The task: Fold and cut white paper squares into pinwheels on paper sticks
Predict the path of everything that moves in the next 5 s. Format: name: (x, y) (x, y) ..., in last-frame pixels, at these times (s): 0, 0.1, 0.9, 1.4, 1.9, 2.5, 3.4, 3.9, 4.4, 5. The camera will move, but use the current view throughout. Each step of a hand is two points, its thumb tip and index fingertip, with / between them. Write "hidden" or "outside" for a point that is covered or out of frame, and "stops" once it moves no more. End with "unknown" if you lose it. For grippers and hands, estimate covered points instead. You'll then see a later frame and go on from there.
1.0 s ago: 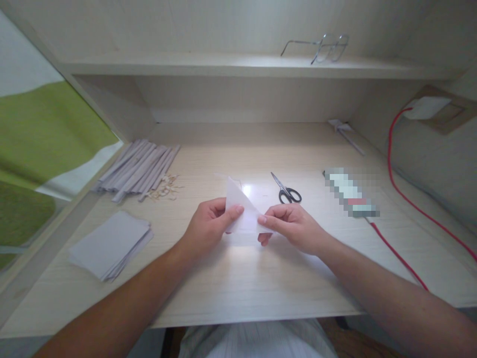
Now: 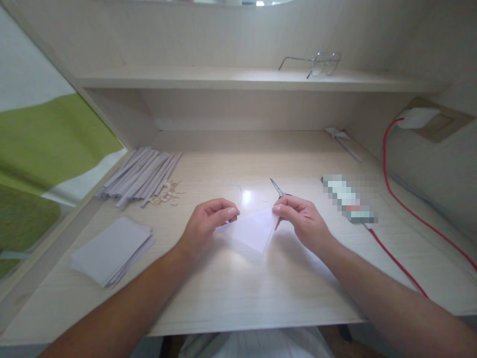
white paper square: (251, 231) (251, 240) (266, 247) (241, 208) (234, 200) (231, 198) (225, 194) (223, 194) (226, 196) (227, 200)
black-handled scissors: (280, 192) (280, 192) (280, 192) (281, 196) (281, 203) (277, 203) (272, 197) (267, 219) (260, 224) (259, 225)
left hand: (242, 214)/(242, 219) (250, 225)/(247, 233) (262, 244)/(245, 261) (244, 209)/(243, 222) (240, 209)/(238, 213) (240, 211)/(236, 211) (237, 204)/(231, 220) (238, 205)/(228, 223) (239, 208)/(228, 225) (241, 212)/(230, 228)
right hand: (272, 208)/(275, 219) (267, 214)/(270, 227) (266, 210)/(271, 226) (282, 198)/(289, 201) (294, 210)/(298, 214) (290, 210)/(291, 211) (270, 217)/(271, 214) (260, 238)/(266, 241) (254, 247)/(267, 240) (254, 248)/(266, 241)

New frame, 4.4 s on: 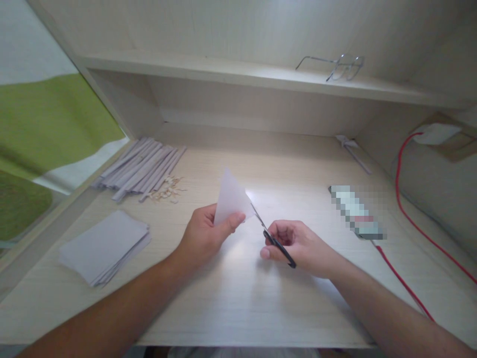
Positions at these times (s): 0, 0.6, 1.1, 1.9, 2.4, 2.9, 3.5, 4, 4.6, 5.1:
white paper square: (232, 200) (233, 204) (233, 207) (233, 206) (245, 222) (245, 228) (243, 227) (241, 230) (246, 237) (247, 239)
left hand: (245, 214)/(232, 231) (247, 219)/(233, 234) (244, 212)/(242, 230) (244, 212)/(238, 234) (257, 229)/(252, 248) (251, 218)/(249, 233) (251, 217)/(247, 233) (242, 209)/(234, 228) (251, 219)/(244, 237) (250, 219)/(242, 238)

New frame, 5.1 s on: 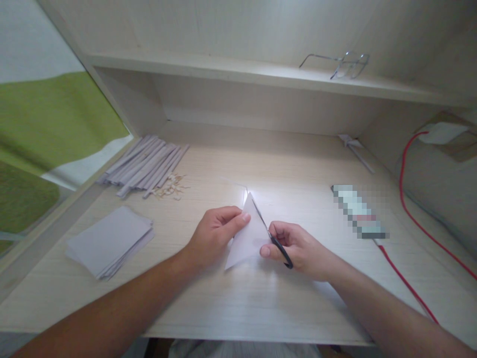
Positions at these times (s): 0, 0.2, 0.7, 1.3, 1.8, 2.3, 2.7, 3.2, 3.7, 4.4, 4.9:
white paper square: (249, 236) (249, 237) (246, 240) (249, 248) (250, 249) (250, 249) (250, 250) (250, 250) (257, 233) (272, 207) (270, 206)
black-handled scissors: (271, 235) (271, 236) (268, 237) (269, 239) (269, 239) (269, 239) (268, 238) (269, 234) (285, 221) (308, 202) (305, 204)
left hand: (252, 216)/(244, 235) (252, 216)/(243, 236) (248, 212)/(244, 228) (254, 218)/(249, 235) (255, 219)/(249, 237) (255, 218)/(248, 237) (256, 219)/(247, 237) (255, 219)/(248, 237) (258, 218)/(253, 233) (266, 239)/(256, 246) (258, 234)/(253, 214)
right hand: (258, 254)/(275, 249) (258, 254)/(275, 249) (257, 256)/(276, 250) (257, 258)/(270, 250) (256, 258)/(271, 251) (255, 257)/(273, 251) (255, 255)/(273, 251) (256, 252)/(274, 250) (265, 239)/(277, 242) (283, 209)/(290, 216) (282, 215)/(287, 218)

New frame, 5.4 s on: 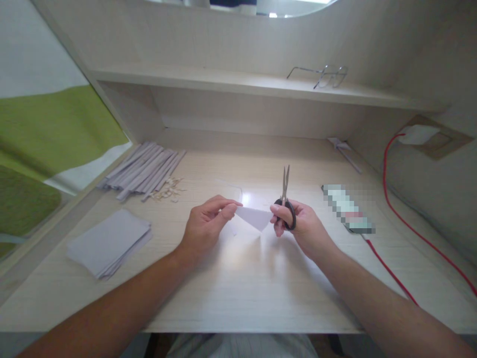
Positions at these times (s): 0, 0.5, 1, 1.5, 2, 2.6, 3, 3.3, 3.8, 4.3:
white paper square: (255, 217) (257, 219) (253, 219) (253, 217) (257, 216) (256, 235) (249, 220) (248, 221) (245, 228) (251, 231)
black-handled scissors: (284, 202) (278, 206) (279, 217) (276, 214) stops
left hand: (238, 206)/(243, 208) (237, 207)/(239, 209) (236, 206)/(234, 206) (232, 206)/(232, 204) (235, 209)/(238, 208) (247, 223)/(241, 217) (241, 213)/(232, 209) (242, 213)/(231, 203) (246, 216)/(234, 205) (250, 220)/(254, 232)
right hand: (269, 207)/(273, 217) (269, 214)/(276, 219) (274, 222)/(289, 223) (272, 214)/(271, 219) (261, 225)/(257, 220) (257, 228)/(257, 225) (268, 242)/(255, 211) (271, 239)/(257, 231) (267, 238)/(256, 242) (263, 229)/(262, 231)

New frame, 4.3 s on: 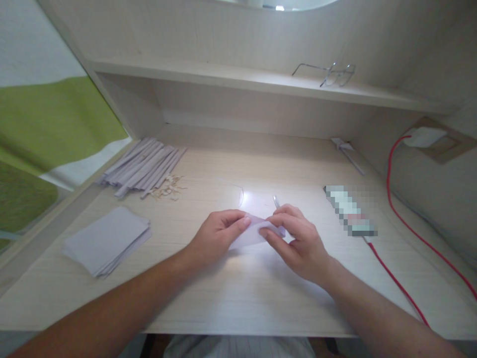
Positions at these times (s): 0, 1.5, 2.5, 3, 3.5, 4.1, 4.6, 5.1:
white paper square: (253, 232) (255, 243) (256, 242) (255, 236) (254, 231) (255, 234) (260, 222) (261, 226)
left hand: (253, 221)/(256, 234) (256, 231)/(260, 236) (255, 230)/(260, 239) (253, 226)/(258, 232) (251, 222)/(257, 227) (253, 226)/(258, 231) stops
right hand: (266, 231)/(265, 232) (265, 230)/(261, 230) (265, 230)/(260, 230) (264, 228)/(265, 229) (265, 226)/(267, 228) (263, 230)/(264, 232) (272, 219)/(272, 221) (266, 225)/(263, 230)

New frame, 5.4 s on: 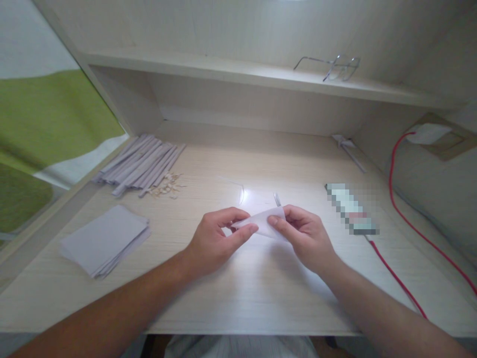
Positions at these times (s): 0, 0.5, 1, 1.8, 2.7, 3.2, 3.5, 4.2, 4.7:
white paper square: (263, 222) (264, 221) (265, 223) (267, 224) (263, 234) (271, 212) (274, 209) (255, 219) (250, 219)
left hand: (256, 226)/(254, 227) (255, 225)/(254, 231) (255, 224)/(255, 232) (254, 222)/(249, 232) (258, 241)/(243, 256) (259, 228)/(256, 244) (259, 228)/(256, 243) (252, 221)/(252, 230) (246, 213)/(246, 221)
right hand: (269, 220)/(269, 226) (271, 218)/(270, 225) (270, 217)/(271, 226) (273, 216)/(273, 224) (265, 226)/(267, 237) (261, 224)/(263, 228) (267, 220)/(268, 226) (282, 206)/(281, 225) (277, 216)/(280, 230)

